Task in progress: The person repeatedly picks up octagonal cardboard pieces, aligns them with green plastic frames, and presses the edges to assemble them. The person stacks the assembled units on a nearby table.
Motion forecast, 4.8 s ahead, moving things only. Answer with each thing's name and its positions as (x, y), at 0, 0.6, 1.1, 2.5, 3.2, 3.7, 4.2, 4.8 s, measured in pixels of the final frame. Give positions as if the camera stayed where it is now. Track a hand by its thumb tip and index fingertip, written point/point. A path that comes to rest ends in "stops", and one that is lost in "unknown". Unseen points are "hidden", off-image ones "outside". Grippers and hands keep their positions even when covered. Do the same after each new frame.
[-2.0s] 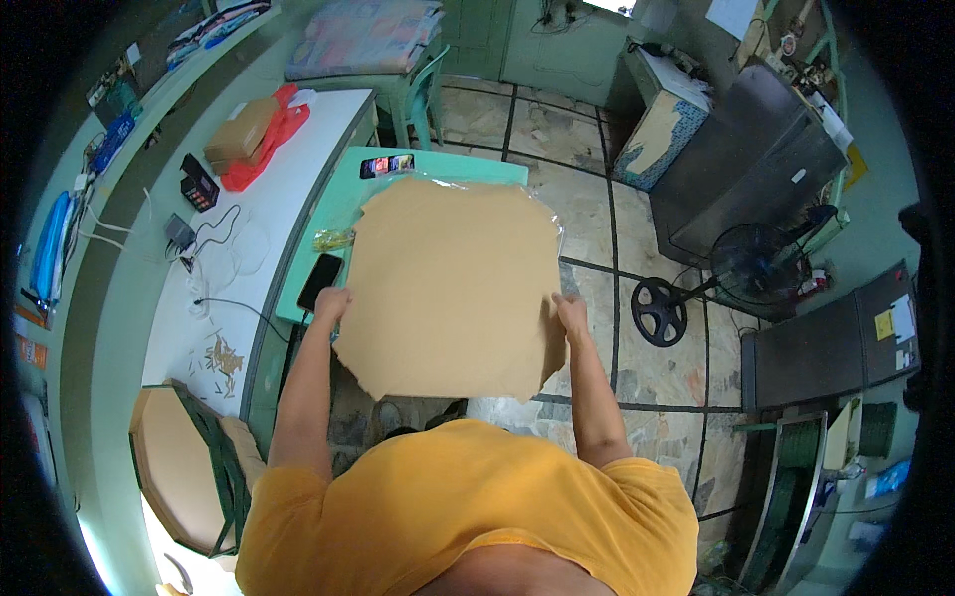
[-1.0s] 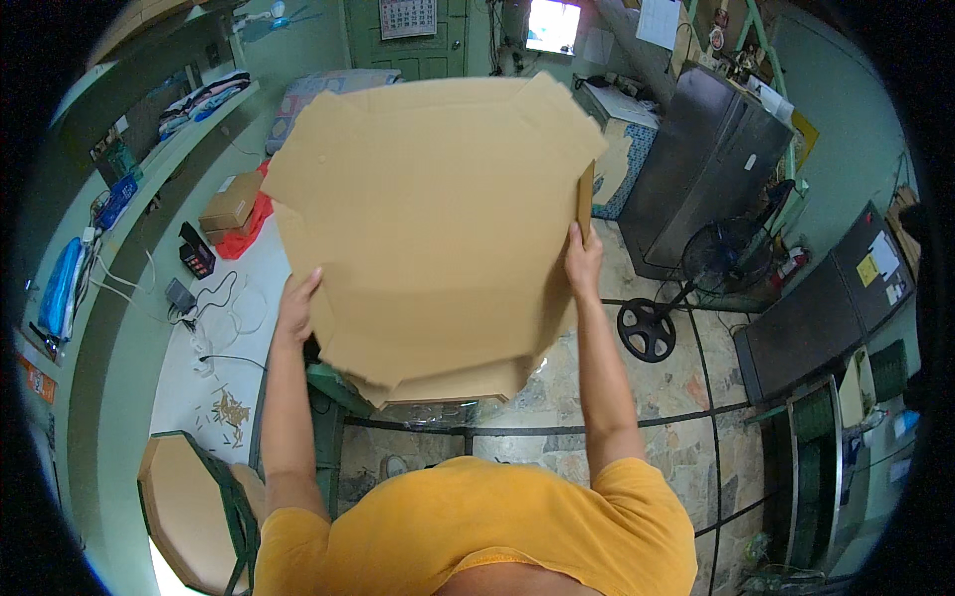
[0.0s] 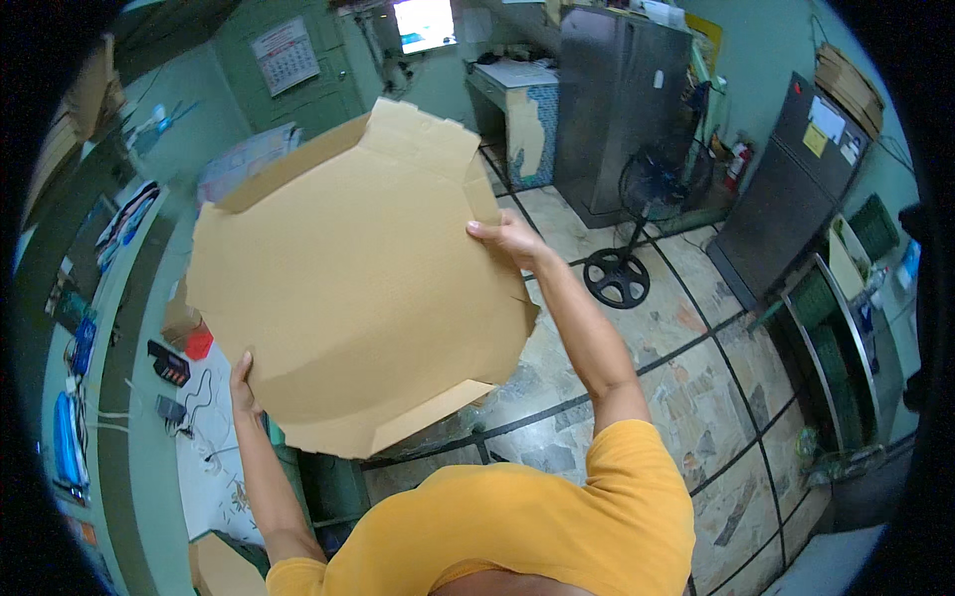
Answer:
octagonal cardboard box blank with green edges: (355, 286) (395, 315) (398, 345) (378, 336) (381, 336) (354, 352) (301, 332) (213, 394)
left hand: (245, 355)/(261, 343) (342, 360)/(326, 362) (370, 431)/(375, 416) (386, 399)/(385, 398) (407, 415)/(398, 407) (398, 426)/(406, 428) (312, 439)/(305, 436) (230, 482)/(233, 483)
right hand: (466, 224)/(461, 219) (433, 304)/(428, 270) (464, 380)/(458, 375) (435, 370)/(444, 369) (446, 395)/(444, 387) (422, 445)/(410, 430) (382, 313)/(384, 306) (273, 392)/(272, 395)

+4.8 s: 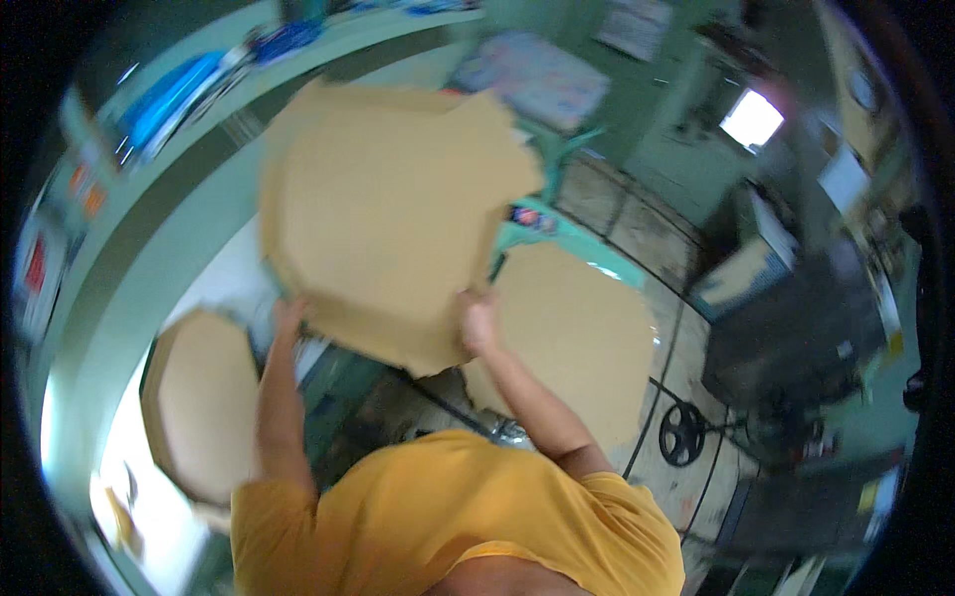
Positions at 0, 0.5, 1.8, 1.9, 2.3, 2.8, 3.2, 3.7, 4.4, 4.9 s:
octagonal cardboard box blank with green edges: (388, 221) (363, 211) (392, 225) (404, 227) (574, 323) (575, 351) (575, 352) (569, 349) (577, 339) (577, 342)
left hand: (305, 295)/(304, 295) (265, 283)/(277, 283) (285, 279)/(291, 277) (288, 288)/(290, 287) (384, 280)/(381, 273) (508, 396)/(510, 391) (501, 404)/(507, 396) (512, 401)/(511, 395) (525, 388)/(519, 384) (519, 413)/(518, 402)
right hand: (463, 291)/(458, 291) (436, 266)/(433, 259) (462, 277)/(461, 268) (477, 286)/(477, 277) (600, 393)/(604, 389) (597, 429)/(595, 415) (582, 430)/(583, 420) (578, 429)/(578, 409) (580, 404)/(584, 402) (555, 427)/(562, 420)

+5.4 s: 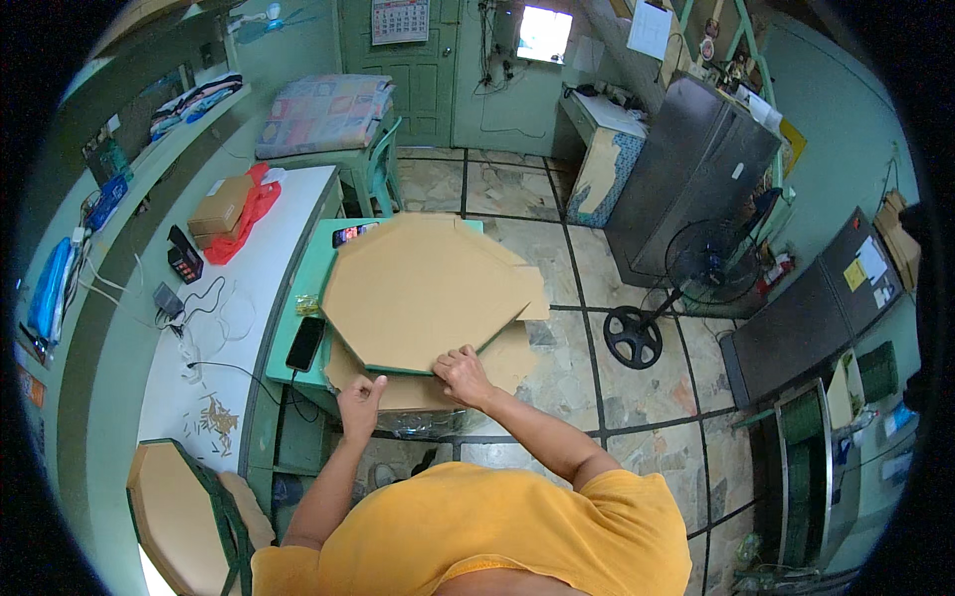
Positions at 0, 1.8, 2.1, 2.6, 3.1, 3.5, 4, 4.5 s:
octagonal cardboard box blank with green edges: (425, 294) (207, 301) (218, 304) (339, 292) (417, 325) stops
left hand: (391, 382)/(380, 386) (174, 383)/(173, 381) (162, 380)/(170, 371) (203, 394)/(191, 394) (357, 370)/(361, 355) (382, 390)/(381, 384) (403, 396)/(400, 394) (405, 427)/(403, 393)
right hand: (444, 385)/(440, 375) (260, 295)/(266, 284) (278, 296)/(282, 289) (401, 313)/(401, 315) (499, 369)/(505, 358) (477, 384)/(467, 370) (471, 378)/(467, 370) (477, 416)/(468, 371)

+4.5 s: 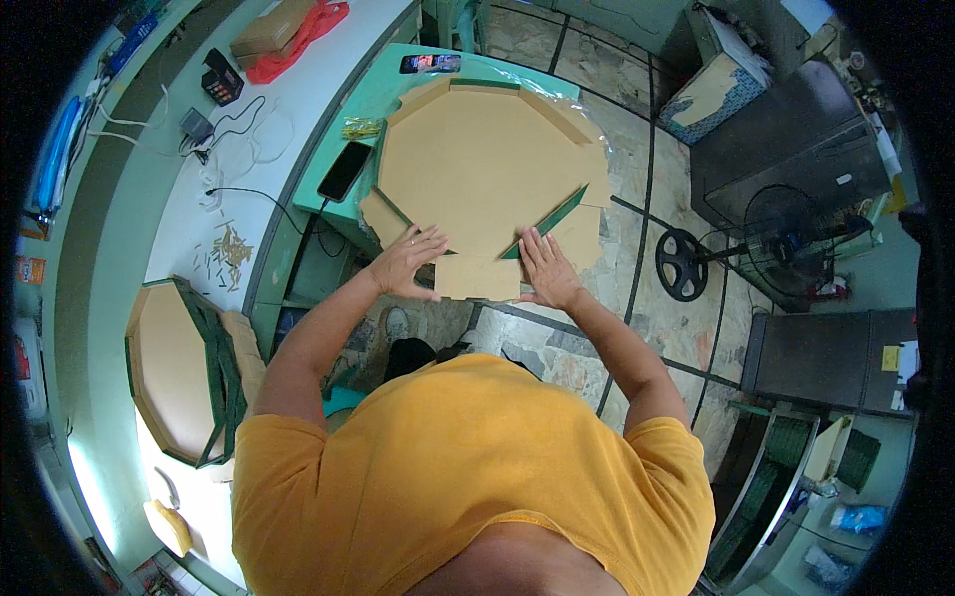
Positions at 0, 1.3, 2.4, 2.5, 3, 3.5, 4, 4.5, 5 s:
octagonal cardboard box blank with green edges: (482, 179) (464, 120) (220, 138) (216, 138) (210, 131) (264, 132) (484, 169) stops
left hand: (438, 287)/(446, 248) (409, 198)/(392, 198) (211, 229)/(211, 233) (202, 227)/(204, 229) (181, 219)/(181, 220) (208, 223)/(212, 229) (322, 171)/(327, 163) (429, 241)/(427, 234) (434, 245)/(438, 231)
right hand: (519, 295)/(525, 242) (489, 221)/(486, 208) (292, 134)/(288, 117) (288, 133)/(284, 116) (294, 125)/(289, 111) (350, 133)/(354, 131) (542, 225)/(549, 220) (518, 240)/(518, 235) (513, 284)/(512, 236)

